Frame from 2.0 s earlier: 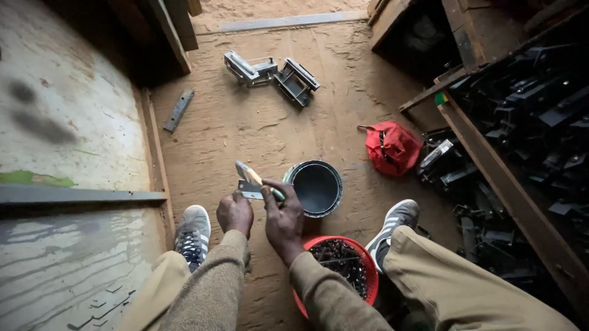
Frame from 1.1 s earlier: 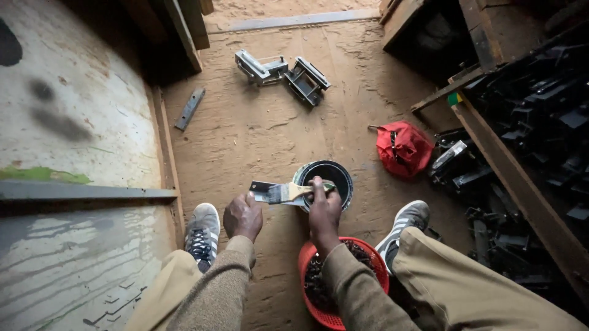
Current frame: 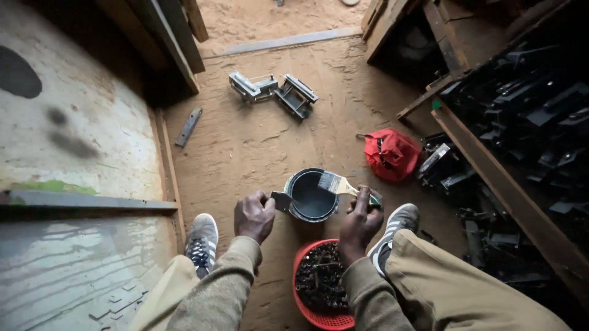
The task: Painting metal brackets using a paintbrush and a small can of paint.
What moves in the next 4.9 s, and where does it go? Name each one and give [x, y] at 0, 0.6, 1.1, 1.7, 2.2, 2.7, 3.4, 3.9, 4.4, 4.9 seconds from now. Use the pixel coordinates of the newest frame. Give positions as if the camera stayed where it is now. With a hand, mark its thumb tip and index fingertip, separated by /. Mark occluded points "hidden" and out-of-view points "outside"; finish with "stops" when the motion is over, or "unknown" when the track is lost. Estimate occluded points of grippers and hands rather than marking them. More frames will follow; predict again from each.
paintbrush with green-tipped wooden handle: [344, 187] [342, 189] [337, 193] [333, 196] [324, 195] [323, 198] [316, 199] [293, 202] [310, 197] [318, 202]
grey metal angle bracket with two holes: [280, 200] [292, 205] [274, 195] [279, 192] [283, 193] [281, 197] [279, 203] stops
left hand: [272, 200]/[270, 205] [269, 212]/[267, 216] [253, 198]/[254, 202] [257, 196]/[257, 199] [260, 197]/[262, 201] [259, 201]/[260, 204] [256, 206]/[255, 207] [256, 206]/[254, 209] [257, 208]/[254, 210] [259, 211]/[256, 211]
right hand: [365, 188]/[361, 189] [360, 189]/[353, 192] [352, 192]/[349, 194] [346, 194]/[343, 194] [329, 195]/[329, 193] [328, 197]/[327, 196] [332, 193]/[329, 198] [314, 191]/[308, 197] [327, 190]/[323, 196] [331, 199]/[327, 200]

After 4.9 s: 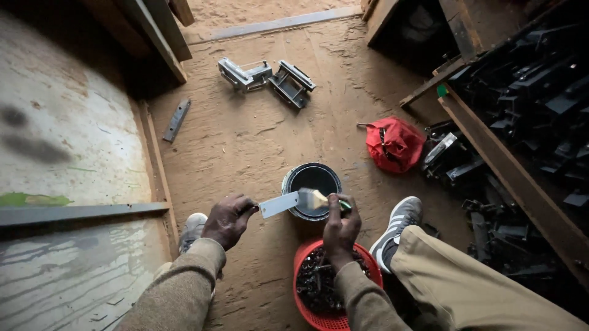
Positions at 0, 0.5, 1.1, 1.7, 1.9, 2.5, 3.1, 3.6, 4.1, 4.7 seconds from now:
paintbrush with green-tipped wooden handle: [320, 200] [320, 202] [317, 200] [299, 195] [308, 185] [296, 198] [308, 193] [327, 188] [327, 188] [294, 195]
left hand: [257, 210]/[254, 210] [260, 204]/[263, 199] [269, 207]/[261, 203] [260, 223]/[260, 227] [256, 221]/[256, 225] [257, 221]/[258, 220] [257, 213]/[255, 218] stops
right hand: [334, 196]/[330, 197] [336, 197]/[330, 199] [331, 194]/[327, 197] [312, 172]/[305, 184] [317, 166]/[320, 173] [303, 179]/[301, 186] [326, 187]/[321, 191] [337, 183]/[334, 187] [342, 181]/[339, 184] [305, 181]/[305, 188]

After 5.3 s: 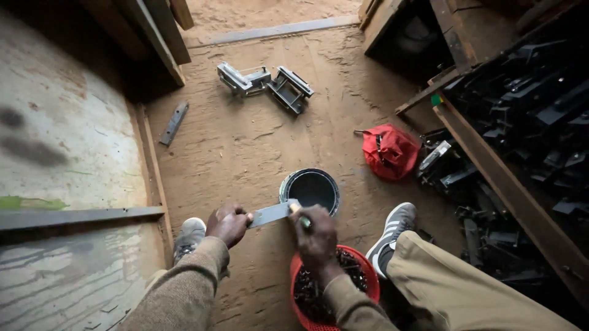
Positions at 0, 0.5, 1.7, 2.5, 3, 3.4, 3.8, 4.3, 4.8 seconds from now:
paintbrush with green-tipped wooden handle: [296, 211] [319, 201] [301, 205] [316, 212] [278, 235] [288, 221] [325, 204] [328, 184] [330, 183]
grey metal angle bracket with two holes: [272, 213] [273, 212] [273, 213] [277, 214] [275, 214] [275, 214] [275, 215] [286, 218] [294, 189]
left hand: [249, 219]/[249, 222] [249, 219]/[249, 220] [251, 220]/[251, 224] [247, 213]/[245, 219] [246, 215]/[242, 216] [247, 214]/[243, 218] [249, 213]/[249, 220] [270, 226]/[266, 227] [285, 215]/[285, 214]
right hand: [296, 216]/[294, 218] [330, 204]/[325, 202] [319, 191]/[314, 195] [333, 213]/[333, 212] [296, 240]/[291, 248] [296, 224]/[293, 227] [338, 201]/[335, 203] [338, 192]/[341, 194] [343, 193]/[354, 200]

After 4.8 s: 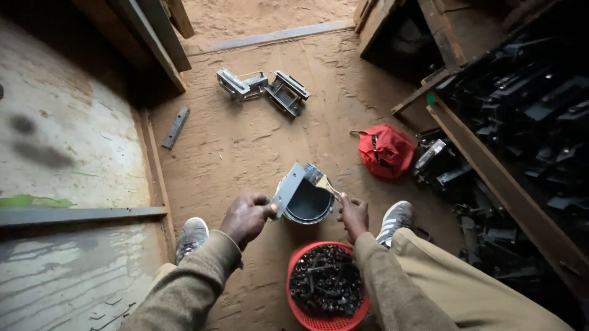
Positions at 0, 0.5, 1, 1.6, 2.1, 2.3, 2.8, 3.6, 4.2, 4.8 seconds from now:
grey metal angle bracket with two holes: [288, 189] [309, 183] [306, 169] [320, 164] [338, 162] [338, 164] [344, 176] [351, 191] [343, 201] [323, 231]
dark clamp plate with two long bolts: hidden hidden [315, 278] [376, 173] [376, 167] [376, 169] [352, 177] [355, 168] hidden hidden
left hand: [280, 215]/[279, 214] [307, 213]/[309, 217] [296, 197]/[297, 204] [307, 195]/[307, 196] [317, 194]/[318, 197] [319, 197]/[318, 202] [326, 206]/[320, 211] [345, 226]/[340, 216] [338, 230]/[332, 166] [311, 229]/[303, 178]
right hand: [338, 193]/[351, 201] [328, 263]/[331, 265] [312, 284]/[324, 284] [385, 173]/[381, 166] [386, 169]/[378, 164] [385, 169]/[377, 163] [359, 175]/[359, 178] [323, 201]/[359, 171] [330, 222]/[332, 181] [310, 234]/[300, 192]

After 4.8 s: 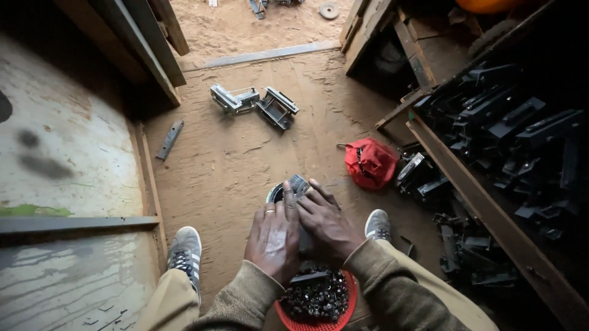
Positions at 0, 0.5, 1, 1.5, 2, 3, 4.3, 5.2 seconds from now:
paintbrush with green-tipped wooden handle: [300, 186] [300, 186] [300, 186] [311, 194] [350, 159] [327, 197] [301, 219] [310, 194]
grey metal angle bracket with two holes: [305, 236] [293, 232] [281, 227] [283, 221] [293, 225] [303, 213] [292, 205] [290, 211]
dark clamp plate with two long bolts: hidden hidden [293, 226] [285, 220] [282, 249] hidden hidden hidden
left hand: [294, 235]/[286, 187] [279, 238]/[275, 232] [300, 233]/[262, 250] [288, 220]/[260, 243] [300, 212]/[299, 241] [301, 204]/[310, 230] [290, 198]/[300, 220] [284, 195]/[294, 218]
right hand: [293, 239]/[284, 201] [285, 242]/[273, 200] [331, 187]/[333, 175] [316, 208]/[332, 205] [370, 147]/[373, 158] [336, 209]/[341, 215] [302, 217]/[311, 226] [319, 191]/[324, 201]

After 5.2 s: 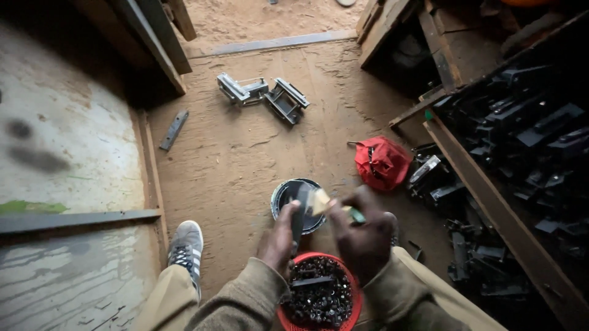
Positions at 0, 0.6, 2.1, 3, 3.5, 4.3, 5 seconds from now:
paintbrush with green-tipped wooden handle: [324, 203] [319, 201] [335, 209] [346, 187] [355, 179] [379, 178] [324, 193]
grey metal angle bracket with two holes: [300, 215] [294, 216] [292, 220] [306, 207] [307, 209] [309, 207] [305, 203]
dark clamp plate with two long bolts: hidden [309, 219] [303, 219] [299, 204] [305, 203] [306, 200] [303, 229]
left hand: [295, 199]/[304, 222] [324, 210]/[277, 229] [312, 221]/[271, 224] [306, 208]/[270, 228] [294, 226]/[308, 214] [304, 211]/[299, 222] [295, 186]/[310, 221]
right hand: [333, 200]/[339, 210] [332, 203]/[332, 198] [332, 202]/[337, 206] [356, 177]/[356, 177] [376, 168]/[380, 173] [395, 158]/[400, 165] [329, 207]/[331, 206]

